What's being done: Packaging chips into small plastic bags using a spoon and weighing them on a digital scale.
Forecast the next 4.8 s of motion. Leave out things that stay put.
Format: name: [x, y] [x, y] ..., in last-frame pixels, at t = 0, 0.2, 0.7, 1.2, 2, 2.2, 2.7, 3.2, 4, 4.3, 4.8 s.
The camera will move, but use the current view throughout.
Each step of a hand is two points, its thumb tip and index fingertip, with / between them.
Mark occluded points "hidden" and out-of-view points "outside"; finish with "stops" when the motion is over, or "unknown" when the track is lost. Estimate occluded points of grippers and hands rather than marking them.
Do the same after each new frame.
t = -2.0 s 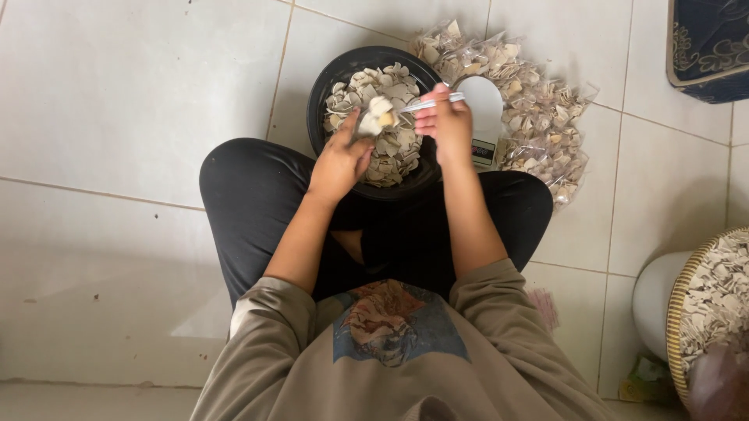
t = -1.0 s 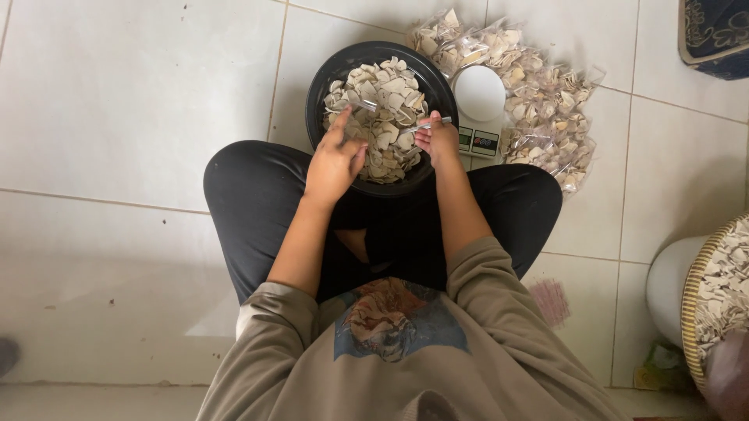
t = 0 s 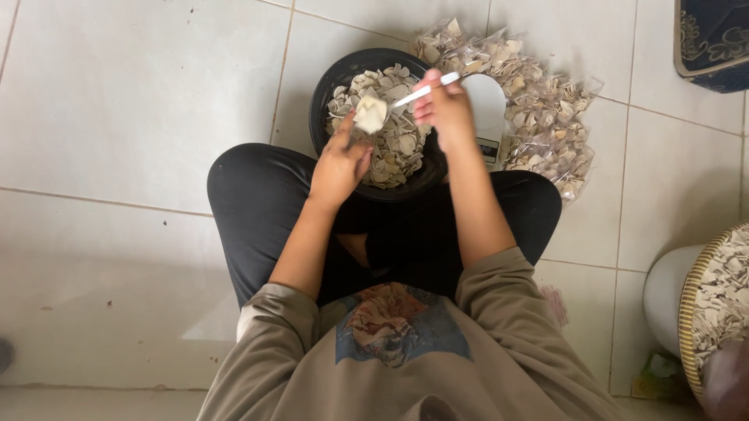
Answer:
metal spoon: [410, 97] [390, 109] [426, 126] [420, 136] [409, 135] [409, 133] [427, 109] [390, 117] hidden hidden hidden
small clear plastic bag: [372, 140] [371, 138] [374, 135] [372, 138] [370, 137] [373, 136] [373, 138] [377, 141] [395, 164] [392, 163] [406, 127]
left hand: [369, 150]/[367, 148] [367, 148]/[368, 144] [376, 152]/[375, 149] [368, 155]/[368, 152] [368, 153]/[368, 150] [368, 154]/[368, 150] [370, 154]/[371, 150] [373, 155]/[373, 151] [388, 175]/[387, 171] [386, 170]/[389, 165] [371, 150]/[363, 139]
right hand: [432, 71]/[415, 90] [393, 94]/[387, 107] [446, 109]/[432, 121] [442, 125]/[426, 130] [432, 133]/[415, 130] [434, 132]/[417, 129] [466, 105]/[441, 107] [401, 102]/[396, 109] [396, 167]/[389, 151] [399, 164]/[400, 164] [415, 134]/[416, 132]

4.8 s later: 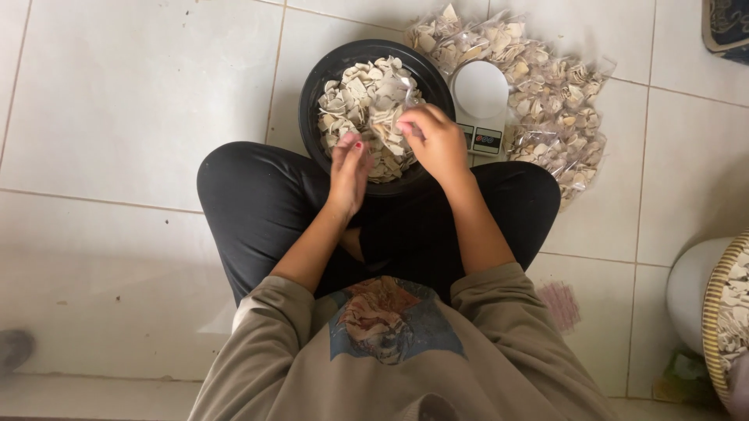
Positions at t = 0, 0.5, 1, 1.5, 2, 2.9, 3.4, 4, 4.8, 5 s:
metal spoon: hidden hidden hidden hidden hidden [467, 99] [425, 112] [464, 91] hidden hidden
small clear plastic bag: [391, 119] [358, 131] [343, 120] [341, 120] [341, 121] [354, 120] [368, 136] [368, 138] [432, 123] [484, 96]
left hand: [359, 144]/[353, 133] [334, 137]/[354, 119] [328, 127]/[339, 113] [331, 130]/[337, 111] [343, 134]/[338, 113] [332, 127]/[345, 109] [348, 136]/[363, 121] [346, 136]/[366, 113] [365, 139]/[407, 148] [359, 135]/[392, 139]
right hand: [400, 126]/[401, 124] [414, 123]/[411, 106] [428, 112]/[422, 104] [438, 109]/[430, 111] [429, 110]/[421, 117] [525, 88]/[495, 94] [470, 60]/[446, 89] [524, 59]/[502, 76] [458, 117]/[456, 113] [507, 79]/[503, 89]

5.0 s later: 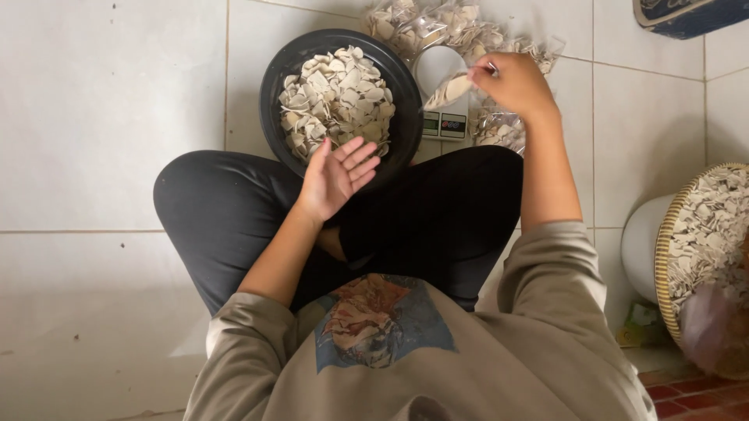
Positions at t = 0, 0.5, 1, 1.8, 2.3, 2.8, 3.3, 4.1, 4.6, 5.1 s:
metal spoon: hidden hidden hidden hidden hidden hidden [629, 215] hidden hidden [570, 272]
small clear plastic bag: [451, 89] [453, 62] [454, 73] [452, 78] [455, 75] [529, 101] [574, 175] [550, 171] stops
left hand: [329, 139]/[363, 140] [324, 140]/[349, 137] [321, 141]/[340, 136] [312, 142]/[328, 137] [318, 141]/[332, 135] [321, 146]/[335, 139] [323, 144]/[334, 139] [320, 143]/[334, 139] stops
right hand: [472, 71]/[469, 81] [472, 70]/[468, 68] [473, 95]/[479, 87] [477, 112]/[470, 108] [472, 98]/[478, 92] [561, 81]/[549, 92] [590, 160]/[594, 179] [590, 238]/[585, 242] [530, 301]/[531, 304] [561, 276]/[568, 280]

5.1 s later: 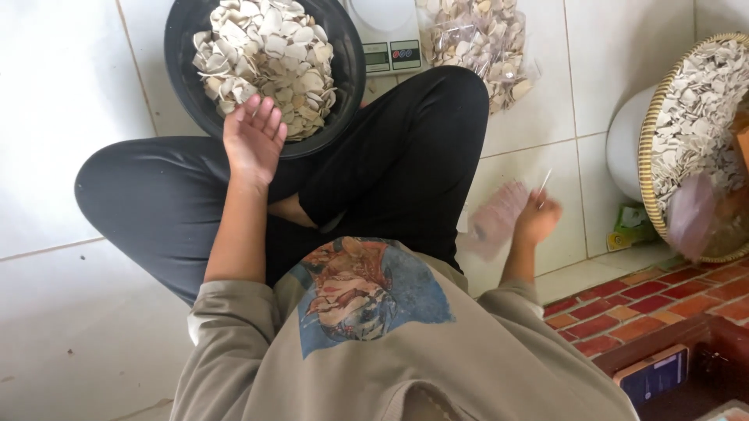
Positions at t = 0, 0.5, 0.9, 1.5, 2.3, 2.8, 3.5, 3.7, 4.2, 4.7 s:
metal spoon: [543, 187] [443, 78] [296, 152] hidden hidden hidden hidden hidden hidden hidden
small clear plastic bag: [501, 216] [440, 1] [262, 102] [269, 107] [266, 102] [255, 105] [274, 135] [272, 124] [276, 110] [267, 119]
left hand: [241, 108]/[255, 100] [254, 107]/[262, 95] [246, 109]/[247, 85] [258, 106]/[252, 99] [264, 112]/[254, 102] [231, 106]/[209, 85] [254, 126]/[251, 111] [251, 123]/[252, 119] stops
right hand: [534, 193]/[542, 195] [453, 13]/[441, 24] [269, 85]/[251, 87] [275, 92]/[270, 83] [268, 82]/[262, 52] [265, 103]/[278, 98] [272, 126]/[271, 116] [277, 122]/[276, 112] [277, 120]/[275, 99] [274, 116]/[271, 109]

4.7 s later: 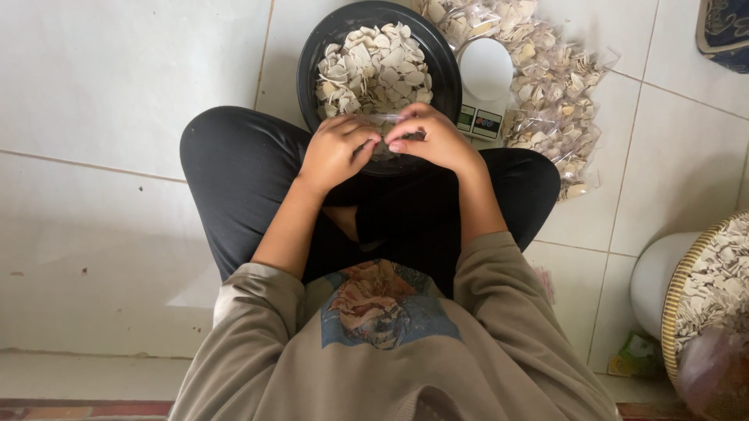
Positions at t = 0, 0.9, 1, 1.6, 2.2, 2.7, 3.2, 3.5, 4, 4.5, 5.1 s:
metal spoon: hidden [457, 67] [453, 65] [428, 77] [411, 93] [410, 87] [417, 102] [434, 86] [430, 79] [414, 92] [434, 75]
small clear plastic bag: [384, 138] [394, 161] [390, 166] [391, 173] [391, 160] [387, 159] [384, 151] [384, 145] [393, 128] [381, 125] [378, 116]
left hand: [376, 139]/[377, 137] [376, 147]/[380, 143] [378, 149]/[382, 146] [378, 157]/[382, 152] [378, 149]/[382, 141] [373, 145]/[378, 137] [373, 141]/[378, 133] [373, 141]/[375, 142] [382, 146]/[381, 140] [369, 135]/[370, 129] [364, 127]/[365, 123]
right hand: [394, 138]/[392, 132] [472, 71]/[463, 64] [462, 69]/[455, 60] [453, 73]/[438, 72] [432, 84]/[415, 87] [439, 78]/[421, 81] [433, 77]/[417, 91] [461, 70]/[442, 79] [451, 79]/[440, 75] [433, 89]/[419, 82] [471, 64]/[447, 67]

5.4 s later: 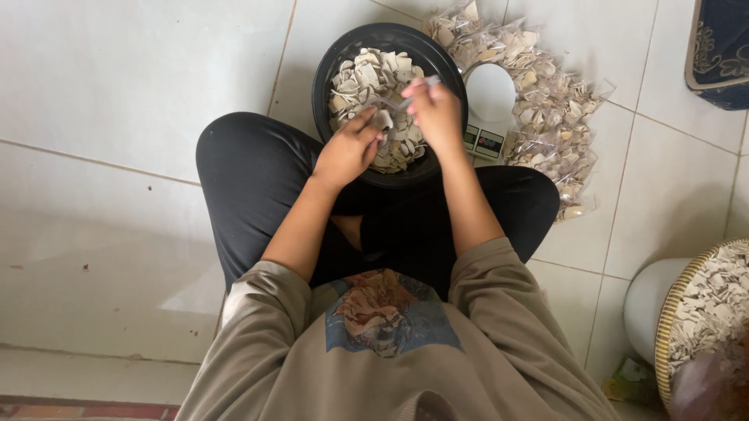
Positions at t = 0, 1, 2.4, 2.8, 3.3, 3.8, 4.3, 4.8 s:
metal spoon: [410, 98] [418, 103] [412, 89] [441, 76] [414, 89] [419, 89] stops
left hand: [376, 140]/[379, 136] [381, 144]/[381, 140] [382, 143]/[383, 140] [379, 140]/[381, 138] [377, 143]/[380, 139] [394, 151]/[393, 147] [395, 155]/[394, 156] [395, 156]/[396, 155]
right hand: [421, 81]/[407, 95] [437, 98]/[422, 94] [430, 90]/[417, 83] [473, 72]/[455, 71] [424, 66]/[415, 81] [446, 88]/[430, 86] [440, 81]/[424, 82] [440, 88]/[423, 87]

